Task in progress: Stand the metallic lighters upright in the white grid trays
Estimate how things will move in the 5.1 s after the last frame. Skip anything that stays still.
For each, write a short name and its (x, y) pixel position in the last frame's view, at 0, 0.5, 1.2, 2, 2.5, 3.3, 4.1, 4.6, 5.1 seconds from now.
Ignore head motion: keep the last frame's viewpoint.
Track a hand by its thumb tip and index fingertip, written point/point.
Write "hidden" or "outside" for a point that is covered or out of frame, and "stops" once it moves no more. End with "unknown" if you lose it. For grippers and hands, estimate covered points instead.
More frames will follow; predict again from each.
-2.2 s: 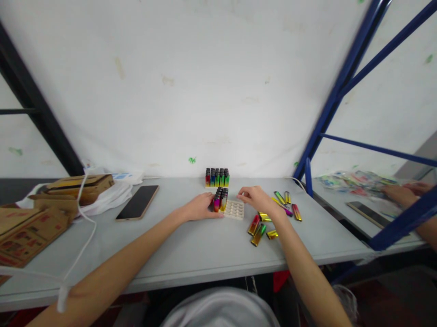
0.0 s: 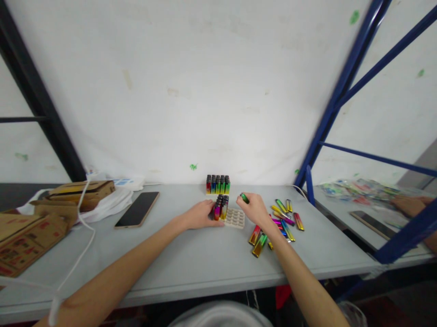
green and gold lighter: (244, 198) (235, 197) (225, 209) (220, 212) stops
red and gold lighter: (262, 214) (262, 214) (262, 214) (256, 209) (252, 195) (244, 195) (244, 197) (235, 205) (233, 205)
right hand: (238, 199)/(245, 206) (231, 197)/(237, 206) (221, 216)/(228, 222) (256, 214)/(252, 212) (244, 196)/(244, 190) (234, 192)/(239, 205) (236, 194)/(241, 204) (230, 200)/(235, 210) (231, 206)/(233, 208)

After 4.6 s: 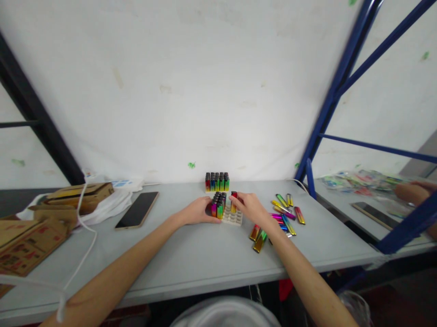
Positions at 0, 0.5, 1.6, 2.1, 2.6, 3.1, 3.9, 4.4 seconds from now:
green and gold lighter: (281, 200) (281, 200) hidden (269, 188) (241, 189) (244, 193) (231, 206) (230, 205)
right hand: (229, 197)/(235, 207) (231, 203)/(233, 205) (265, 192)/(264, 193) (265, 190)/(264, 191) (233, 186)/(238, 196) (239, 192)/(246, 201) (229, 200)/(236, 206) (229, 203)/(233, 210)

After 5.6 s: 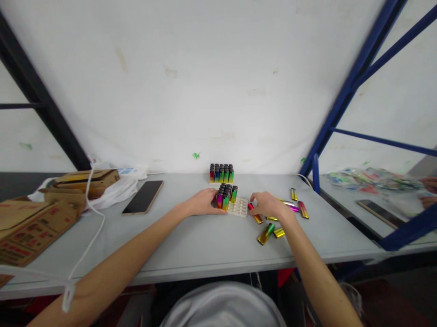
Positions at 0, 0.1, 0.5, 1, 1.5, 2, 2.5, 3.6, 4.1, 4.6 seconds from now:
red and gold lighter: (254, 213) (256, 206) (252, 184) (247, 189) (246, 185) (241, 196) (237, 196) (233, 197) stops
green and gold lighter: (266, 233) (266, 233) (266, 233) (266, 233) (266, 233) (266, 233) (266, 233) (257, 226) (248, 184) hidden
right hand: (252, 213)/(250, 205) (252, 207)/(255, 209) (245, 178)/(248, 185) (245, 183)/(249, 193) (244, 174)/(241, 188) (235, 190)/(244, 195) (231, 199)/(239, 201) (259, 227)/(260, 225) (245, 180)/(247, 185) unknown

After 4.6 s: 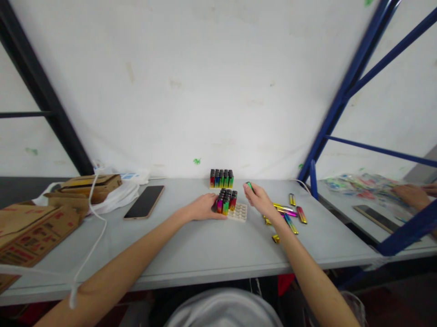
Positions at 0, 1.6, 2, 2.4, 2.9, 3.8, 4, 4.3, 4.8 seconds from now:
purple and gold lighter: (285, 210) (285, 210) (285, 210) (285, 210) (274, 203) (263, 196) (256, 196) (247, 194) (245, 195)
pile of metallic lighters: (288, 218) (288, 218) (288, 218) (288, 218) (279, 216) (271, 202) (263, 203) (253, 202) (262, 209)

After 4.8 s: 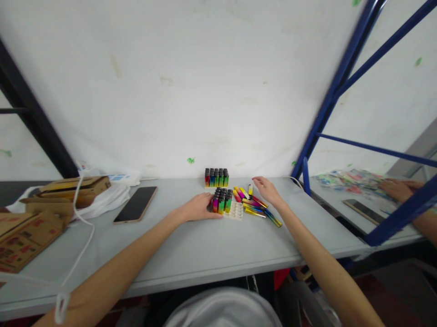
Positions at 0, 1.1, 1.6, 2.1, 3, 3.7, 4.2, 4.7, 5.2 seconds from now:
purple and gold lighter: (240, 193) (241, 176) (239, 184) (239, 185) (233, 190) (227, 200) stops
right hand: (253, 181)/(250, 181) (238, 172)/(239, 175) (237, 173)/(235, 185) (228, 182)/(236, 193) (227, 184)/(226, 186) (226, 197)/(226, 197) (236, 183)/(235, 184) (234, 195)/(237, 195) (247, 190)/(249, 192)

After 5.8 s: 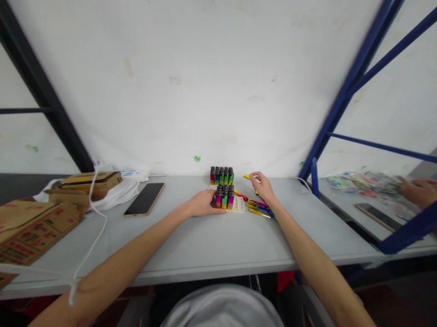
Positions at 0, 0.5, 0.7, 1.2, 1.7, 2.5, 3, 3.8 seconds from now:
silver and gold lighter: (250, 178) (242, 188) (242, 187) (248, 180) (246, 181) (236, 192) stops
right hand: (249, 176)/(250, 177) (242, 175)/(240, 187) (245, 173)/(241, 186) (244, 177)/(251, 188) (240, 179)/(243, 187) (235, 185)/(239, 192) (238, 185)/(237, 185) (264, 187)/(266, 186)

